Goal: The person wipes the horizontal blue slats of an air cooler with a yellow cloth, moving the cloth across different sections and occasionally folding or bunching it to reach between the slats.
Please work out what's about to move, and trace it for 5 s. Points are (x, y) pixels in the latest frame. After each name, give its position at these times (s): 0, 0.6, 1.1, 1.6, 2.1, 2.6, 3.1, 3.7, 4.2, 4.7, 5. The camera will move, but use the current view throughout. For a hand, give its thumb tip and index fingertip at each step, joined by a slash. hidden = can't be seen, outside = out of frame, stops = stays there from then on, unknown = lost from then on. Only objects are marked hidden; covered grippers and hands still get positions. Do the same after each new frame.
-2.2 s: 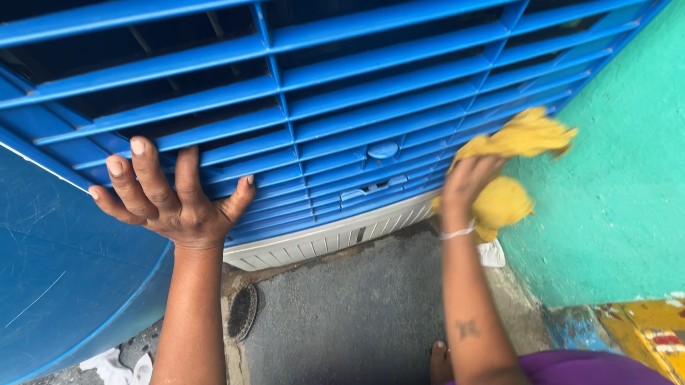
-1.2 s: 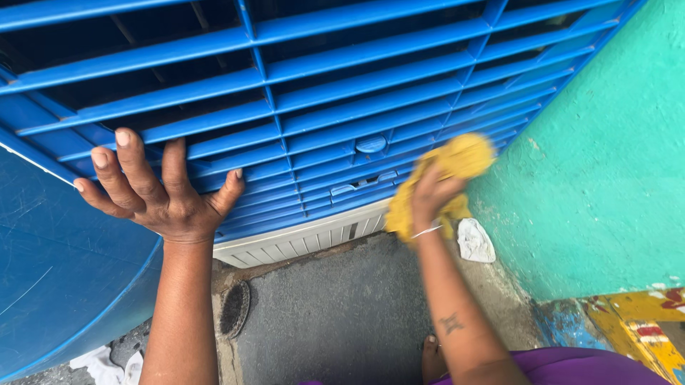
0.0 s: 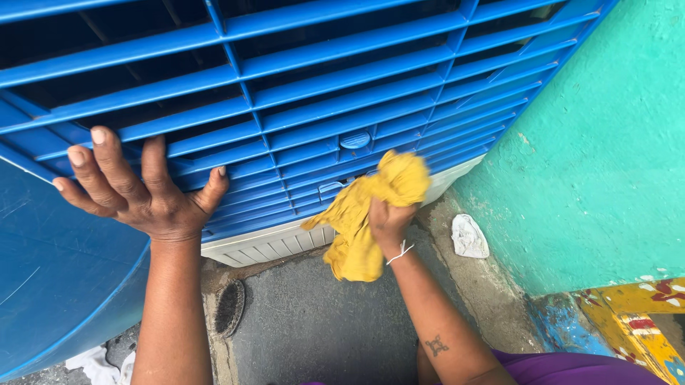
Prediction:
yellow cloth: (364, 209) (450, 150) (258, 275) (265, 245) (33, 207) (187, 251) (40, 196) (248, 208) (225, 212) (164, 219) (224, 203)
left hand: (220, 168)/(159, 135) (216, 168)/(155, 137) (203, 169)/(154, 143) (263, 234)/(201, 199) (30, 177)/outside (204, 231)/(158, 247) (86, 174)/(15, 176) (297, 196)/(272, 181) (265, 186)/(217, 195) (175, 201)/(121, 207) (274, 178)/(233, 177)
right hand: (386, 181)/(391, 166) (464, 120)/(471, 113) (260, 266)/(254, 241) (263, 237)/(237, 215) (351, 155)/(360, 113) (356, 146)/(368, 116) (360, 153)/(376, 121) (360, 148)/(378, 118) (359, 152)/(378, 121) (359, 154)/(377, 123) (363, 156)/(381, 125)

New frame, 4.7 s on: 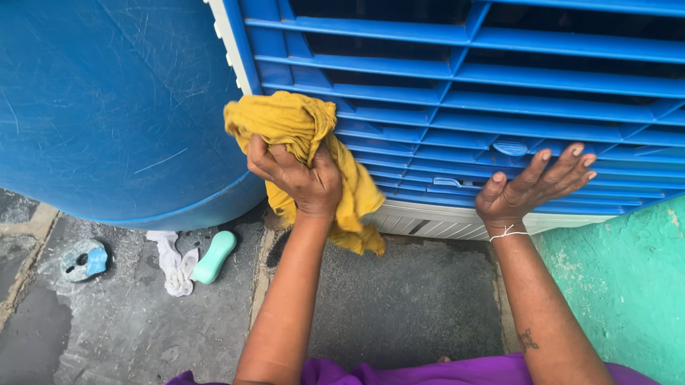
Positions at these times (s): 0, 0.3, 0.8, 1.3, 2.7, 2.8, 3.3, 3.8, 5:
yellow cloth: (305, 155) (363, 165) (319, 162) (343, 172) (381, 161) (386, 162) (401, 187) (391, 174) (365, 170)
left hand: (320, 144)/(279, 129) (419, 162)/(385, 144) (348, 147)/(314, 129) (323, 145)/(301, 126) (400, 152)/(393, 136) (400, 150)/(393, 133) (415, 168)/(416, 155) (401, 160)/(402, 151) (366, 150)/(368, 147)

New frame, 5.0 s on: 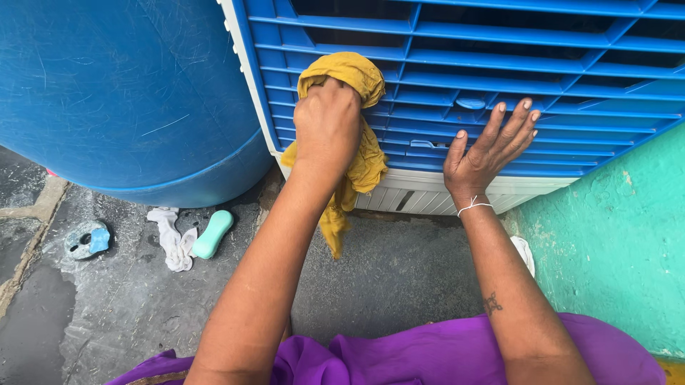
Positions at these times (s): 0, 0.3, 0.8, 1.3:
yellow cloth: (342, 128) (340, 131) (355, 136) (354, 130)
left hand: (343, 109)/(344, 107) (338, 122)/(339, 114) (359, 128)/(353, 123) (356, 118)/(353, 118)

